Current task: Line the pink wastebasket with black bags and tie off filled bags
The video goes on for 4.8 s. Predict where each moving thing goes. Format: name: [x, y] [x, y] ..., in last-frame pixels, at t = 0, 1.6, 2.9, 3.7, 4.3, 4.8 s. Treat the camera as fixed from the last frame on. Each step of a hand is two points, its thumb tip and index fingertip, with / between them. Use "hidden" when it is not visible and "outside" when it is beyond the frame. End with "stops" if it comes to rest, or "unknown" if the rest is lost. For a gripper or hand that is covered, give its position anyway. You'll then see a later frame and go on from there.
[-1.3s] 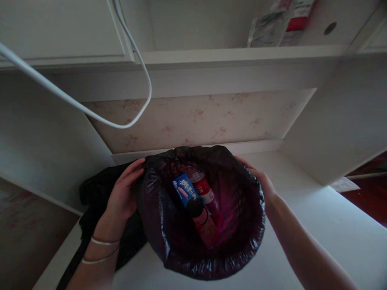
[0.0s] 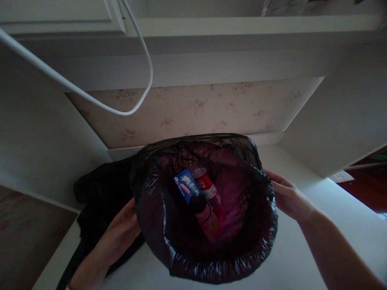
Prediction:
black bag filled with trash: [204, 208] [201, 187] [206, 185] [197, 193] [192, 192] [190, 189]
left hand: [138, 212]/[145, 199] [99, 212]/[92, 191] [120, 153]/[111, 148] [204, 183]/[205, 157] [208, 150]/[201, 144] [173, 159]/[176, 152]
right hand: [262, 179]/[253, 171] [319, 194]/[308, 155] [291, 136]/[285, 137] [200, 154]/[198, 150] [190, 202]/[181, 178] [191, 177]/[192, 176]

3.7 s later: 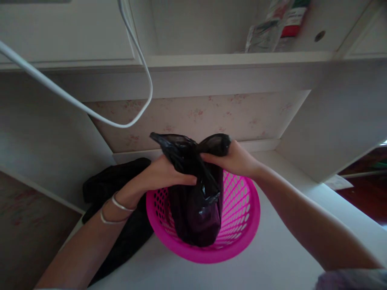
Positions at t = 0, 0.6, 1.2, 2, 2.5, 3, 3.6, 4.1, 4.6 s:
pink plastic wastebasket: [203, 211] [203, 211] [199, 209] [192, 195] [189, 182] [192, 178] stops
black bag filled with trash: [195, 192] [190, 191] [188, 190] [264, 191] [341, 192] [287, 179] [271, 179] stops
left hand: [200, 180]/[201, 158] [203, 152]/[198, 148] [174, 161]/[177, 155] [166, 158]/[169, 155] [158, 153]/[158, 151] [141, 174]/[137, 171] [173, 240]/[171, 248] [201, 233]/[202, 238] [202, 234]/[203, 238]
right hand: [198, 156]/[196, 153] [188, 196]/[181, 177] [190, 175]/[190, 175] unknown

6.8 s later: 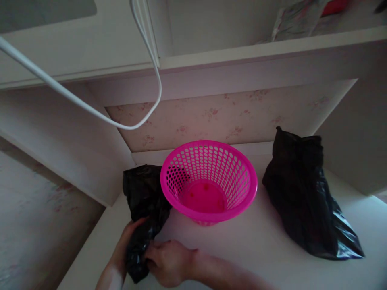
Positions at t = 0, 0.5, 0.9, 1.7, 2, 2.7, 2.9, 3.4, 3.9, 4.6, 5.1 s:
empty black bin liner: [145, 213] [151, 171] [157, 121] [192, 163] [200, 170] [207, 176] [208, 176] [206, 186] [206, 189] [204, 183] [206, 184]
right hand: [147, 272]/[139, 264] [218, 169]/[210, 166] [200, 135]/[192, 115] [228, 173]/[224, 180] [235, 136]/[233, 149] [267, 159]/[273, 156] [266, 179]/[274, 175] [248, 186]/[250, 180] [260, 176]/[262, 167] [247, 158]/[244, 150] unknown

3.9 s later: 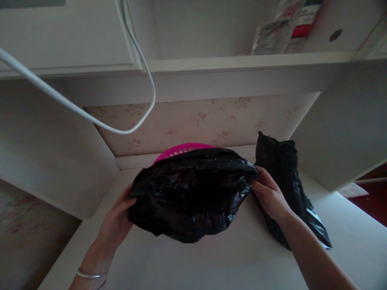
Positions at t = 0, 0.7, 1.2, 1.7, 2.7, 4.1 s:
pink plastic wastebasket: [193, 189] [193, 189] [193, 189] [193, 189] [191, 206] [171, 175]
empty black bin liner: [193, 194] [191, 188] [193, 189] [195, 189] [190, 202] [171, 170]
left hand: [142, 194]/[143, 181] [151, 168]/[152, 164] unknown
right hand: [244, 179]/[246, 169] [232, 162]/[229, 154] unknown

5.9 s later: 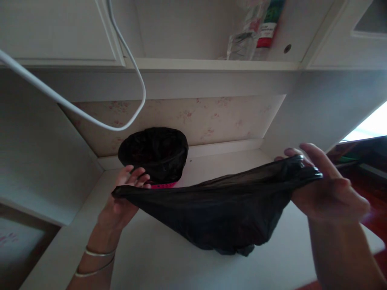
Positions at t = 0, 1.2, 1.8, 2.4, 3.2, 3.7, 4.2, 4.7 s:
black bag filled with trash: [224, 211] [215, 226] [212, 230] [217, 233] [222, 222] [218, 226] stops
left hand: [125, 200]/[135, 170] [213, 187]/[202, 186] [211, 200]/[216, 195] [205, 201]/[207, 205] [218, 207]/[208, 207] [209, 202]/[199, 209] [191, 223]/[205, 225] [197, 214]/[200, 226]
right hand: [325, 170]/[299, 149] [207, 194]/[206, 192] [219, 195]/[200, 189] [208, 192]/[199, 195] [216, 201]/[215, 205] [212, 219]/[213, 230] [208, 219]/[198, 203] [205, 198]/[193, 205]

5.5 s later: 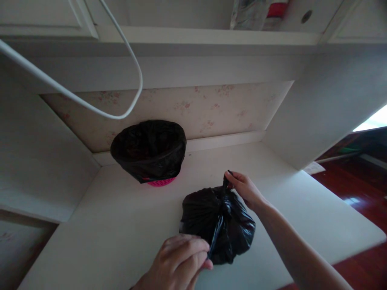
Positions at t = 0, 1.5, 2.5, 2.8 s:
pink plastic wastebasket: [151, 156] [151, 156] [164, 177] [177, 219]
black bag filled with trash: [218, 224] [257, 206] [266, 195] [266, 195]
empty black bin liner: [149, 151] [149, 151] [164, 172] [177, 215]
left hand: [203, 257]/[209, 255] [132, 175]/[136, 186] [120, 170]/[116, 180] [126, 178]/[130, 183]
right hand: [225, 171]/[228, 183] [282, 181]/[278, 175] [264, 194]/[267, 171] [234, 265]/[203, 209]

